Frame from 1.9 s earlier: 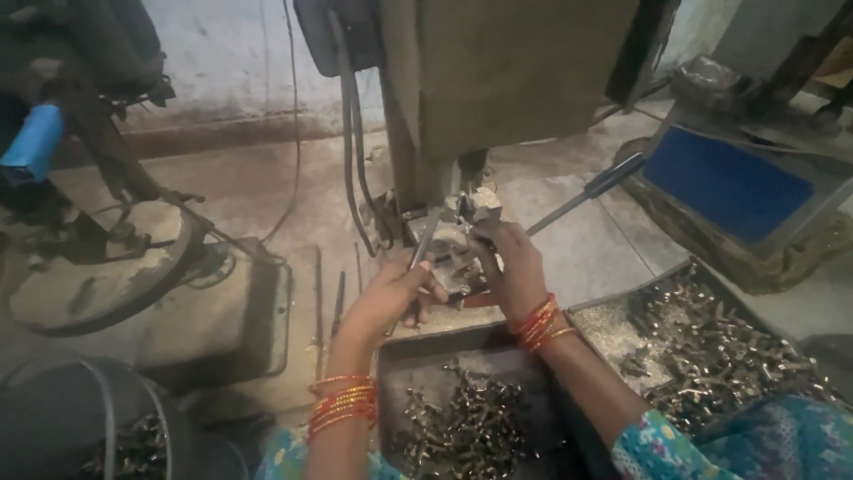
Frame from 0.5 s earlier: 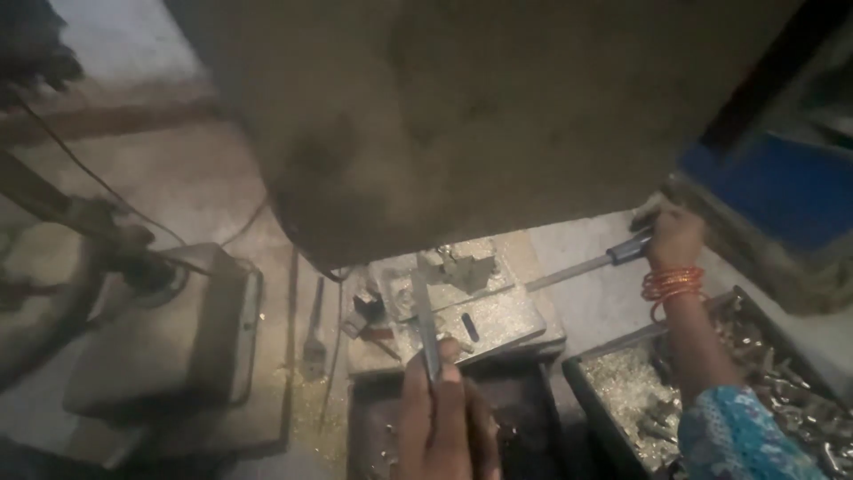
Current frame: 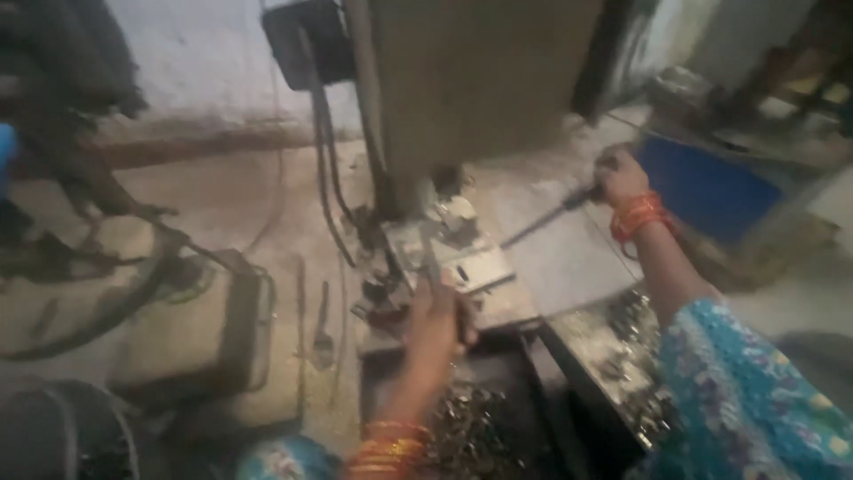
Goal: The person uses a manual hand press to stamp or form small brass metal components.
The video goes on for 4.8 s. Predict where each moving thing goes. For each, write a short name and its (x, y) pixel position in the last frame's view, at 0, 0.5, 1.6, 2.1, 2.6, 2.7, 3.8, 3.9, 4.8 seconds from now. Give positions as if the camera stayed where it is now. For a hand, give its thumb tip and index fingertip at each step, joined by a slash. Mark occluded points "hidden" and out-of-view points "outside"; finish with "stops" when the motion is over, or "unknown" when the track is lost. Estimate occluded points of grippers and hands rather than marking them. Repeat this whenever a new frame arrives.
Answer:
steel clamp lever rod: (432, 264) (408, 275) (411, 271) (429, 276) (426, 256) (419, 252) stops
small brass component: hidden hidden (465, 252) (438, 227) (429, 199) (429, 199) hidden hidden hidden
left hand: (446, 282)/(459, 297) (413, 289)/(423, 287) (411, 297)/(420, 293) (445, 295)/(460, 309) (448, 277)/(456, 282) (443, 275)/(452, 278) (427, 263)/(434, 257) (421, 260)/(430, 259) (422, 269)/(429, 269)
right hand: (602, 172)/(604, 163) (610, 375)/(618, 377) (477, 265)/(481, 252) (452, 234)/(468, 218) (598, 169)/(595, 173) (607, 166)/(606, 177) (634, 234)/(636, 220) (638, 298)/(636, 287) (604, 272)/(605, 264)

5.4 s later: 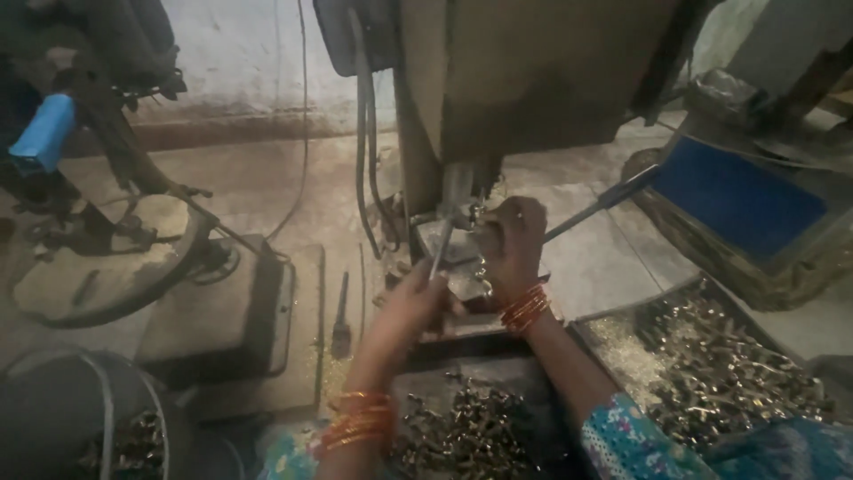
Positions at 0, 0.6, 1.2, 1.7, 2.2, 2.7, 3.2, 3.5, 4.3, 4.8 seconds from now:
steel clamp lever rod: (440, 251) (469, 255) (458, 254) (459, 244) (430, 232) (433, 229) (432, 238) (428, 239) (426, 246) (425, 246)
long press lever with dark grip: (596, 205) (596, 212) (592, 241) (592, 197) (585, 198) stops
small brass component: (480, 213) (473, 197) (473, 197) (473, 197) hidden hidden hidden hidden hidden hidden
small brass component: hidden hidden hidden hidden hidden hidden hidden hidden (604, 350) (591, 261)
left hand: (444, 275)/(448, 264) (491, 282)/(494, 284) (475, 284)/(480, 274) (472, 266)/(480, 274) (433, 251)/(441, 247) (434, 252)/(441, 249) (433, 258)/(441, 251) (429, 263)/(436, 252) (428, 266)/(434, 261) (429, 265)/(439, 262)
right hand: (477, 229)/(489, 218) (639, 162)/(621, 156) (630, 208)/(613, 204) (631, 160)/(632, 147) (641, 314)/(653, 310) (638, 324)/(638, 319) (608, 333)/(615, 331) (605, 336)/(613, 333) (620, 340)/(630, 329) (594, 270)/(604, 255)

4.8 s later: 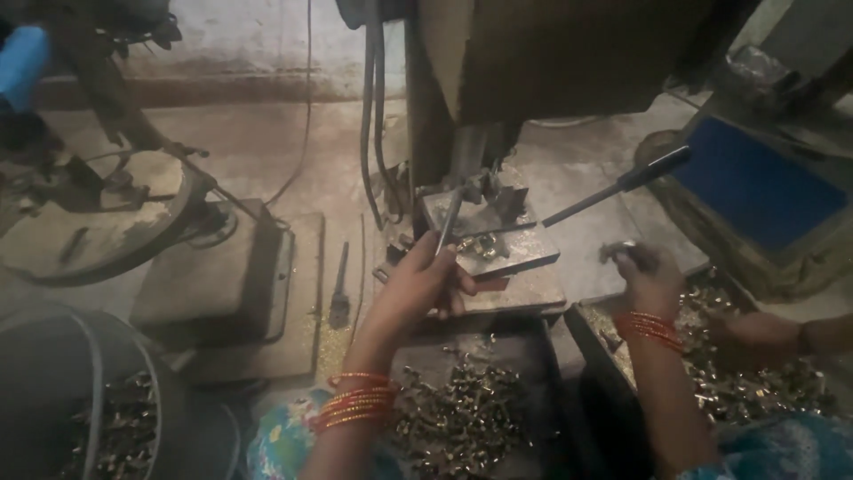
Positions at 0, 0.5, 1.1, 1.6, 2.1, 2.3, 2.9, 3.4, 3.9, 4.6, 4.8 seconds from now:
steel clamp lever rod: (446, 227) (438, 219) (472, 228) (470, 228) (473, 220) (470, 217) (471, 218) (466, 211) (470, 204) (430, 218) (436, 211)
small brass component: (614, 249) (490, 192) (487, 173) (487, 173) (487, 173) (487, 173) (487, 173) (487, 173) (487, 173) hidden hidden
left hand: (451, 247)/(460, 245) (438, 238)/(447, 240) (491, 247)/(496, 254) (491, 251)/(493, 257) (494, 248)/(496, 248) (494, 246)/(494, 252) (494, 244)/(495, 255) (487, 237)/(493, 240) (493, 231)/(497, 248) (434, 235)/(444, 237) (437, 232)/(448, 231)
right hand: (620, 261)/(633, 245) (496, 205)/(502, 197) (532, 171)/(560, 149) (672, 125)/(672, 122) (654, 125)/(650, 119) (647, 125)/(652, 123) (650, 150)/(662, 145) (654, 161)/(635, 164) (659, 189)/(656, 182) (635, 345)/(632, 335) (605, 337)/(614, 329)

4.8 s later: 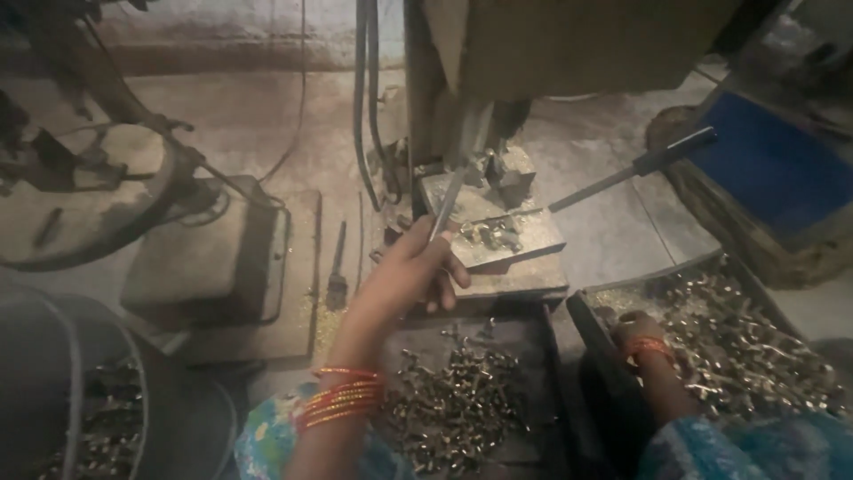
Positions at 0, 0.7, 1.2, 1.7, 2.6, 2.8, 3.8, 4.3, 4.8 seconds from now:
steel clamp lever rod: (444, 211) (444, 212) (442, 211) (480, 227) (463, 198) (482, 209) (454, 208) (453, 207) (434, 215)
long press lever with dark grip: (632, 171) (632, 171) (632, 171) (632, 171) (605, 191) (620, 176) (626, 171) stops
small brass component: hidden (529, 214) (501, 197) (489, 158) (489, 158) (489, 158) hidden hidden hidden
small brass component: hidden hidden hidden hidden hidden hidden hidden (618, 299) (586, 221)
left hand: (445, 234)/(456, 231) (448, 230)/(455, 233) (446, 233)/(455, 233) (502, 248)/(506, 258) (485, 234)/(480, 223) (503, 231)/(507, 237) (459, 229)/(465, 224) (458, 232)/(463, 231) (432, 234)/(438, 230)
right hand: (611, 331)/(621, 322) (552, 232)/(539, 207) (510, 210)/(518, 198) (564, 153)/(564, 135) (645, 157)/(648, 157) (672, 133)/(679, 137) (653, 320)/(655, 315) (619, 310)/(630, 305) (592, 231)/(601, 223)

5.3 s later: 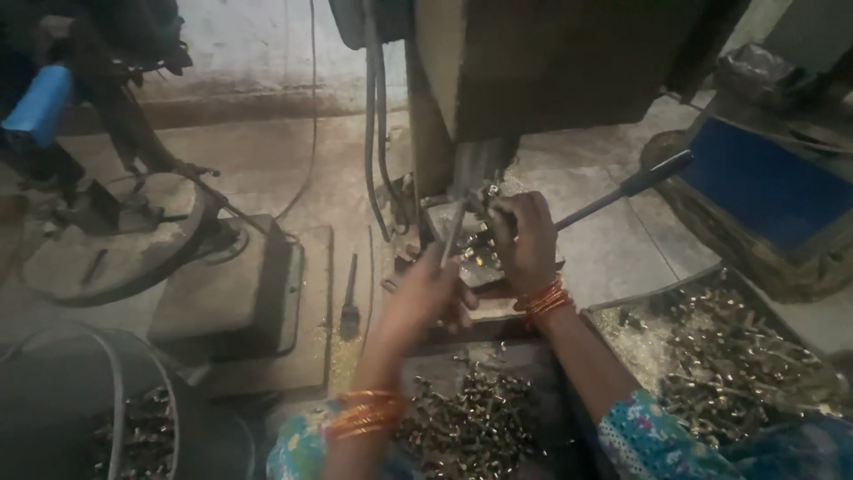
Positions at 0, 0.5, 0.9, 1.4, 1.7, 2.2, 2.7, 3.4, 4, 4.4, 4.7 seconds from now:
steel clamp lever rod: (452, 237) (484, 241) (469, 234) (470, 224) (452, 229) (440, 245) (448, 253) (445, 252) (431, 243) (431, 236) (447, 239)
long press lever with dark grip: (618, 193) (618, 192) (611, 215) (606, 199) (614, 183) (618, 191) stops
small brass component: (489, 197) (485, 178) (485, 178) (485, 178) (485, 178) hidden hidden hidden hidden hidden hidden
handful of brass components: (478, 248) (478, 248) (478, 248) (478, 248) (478, 248) (499, 252) hidden hidden hidden hidden hidden
small brass component: hidden hidden hidden hidden hidden hidden hidden hidden (650, 297) (490, 213) (484, 195)
left hand: (457, 260)/(459, 254) (504, 265)/(507, 271) (488, 258)/(495, 255) (488, 250)/(492, 253) (461, 250)/(466, 260) (463, 249)/(468, 227) (466, 274)/(459, 250) (452, 280)/(453, 255) (428, 266)/(432, 248) (429, 263)/(432, 249) (454, 271)/(455, 252)
right hand: (495, 215)/(499, 205) (653, 121)/(669, 110) (662, 171)/(656, 170) (650, 161)/(657, 157) (659, 142)/(661, 128) (491, 278)/(504, 219) (540, 295)/(543, 261) (631, 328)/(644, 321) (646, 296)/(656, 298) (503, 231)/(509, 215) (485, 209)/(492, 201)

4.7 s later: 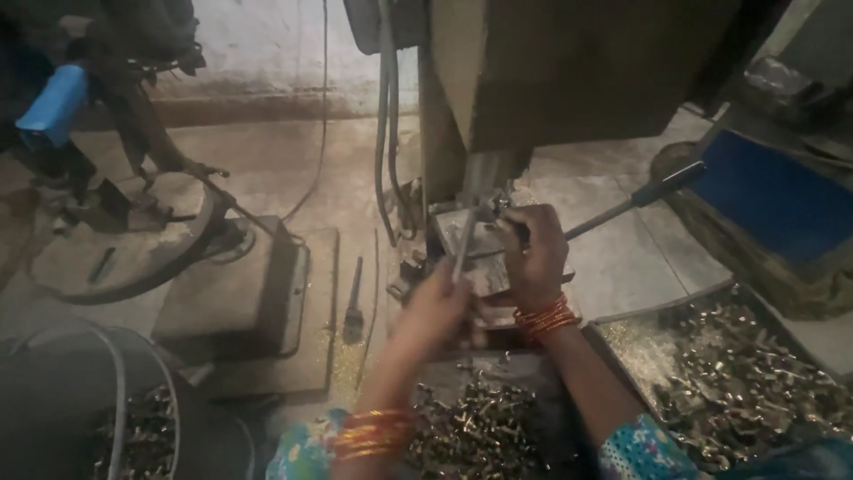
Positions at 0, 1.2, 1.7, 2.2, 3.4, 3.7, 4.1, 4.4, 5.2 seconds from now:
steel clamp lever rod: (462, 249) (490, 236) (482, 229) (470, 224) (464, 228) (457, 224) (467, 230) (486, 242) (475, 239)
long press lever with dark grip: (629, 204) (614, 221) (639, 182) stops
small brass component: (500, 207) (500, 182) hidden hidden hidden hidden hidden hidden hidden
small brass component: hidden hidden hidden hidden (639, 274) (539, 230) (513, 190) stops
left hand: (469, 281)/(469, 262) (510, 265)/(515, 264) (492, 245)/(500, 258) (472, 243)/(479, 239) (467, 246)/(474, 241) (456, 245)/(463, 257) (469, 255)/(473, 253) (499, 260)/(503, 263) (487, 262)/(491, 254)
right hand: (502, 222)/(509, 214) (660, 200)/(655, 201) (694, 178)/(698, 163) (646, 360)/(657, 359) (631, 273)/(637, 263) (546, 235)/(554, 221) (515, 207)/(534, 187) (531, 202)/(556, 181) (515, 208)/(517, 200)

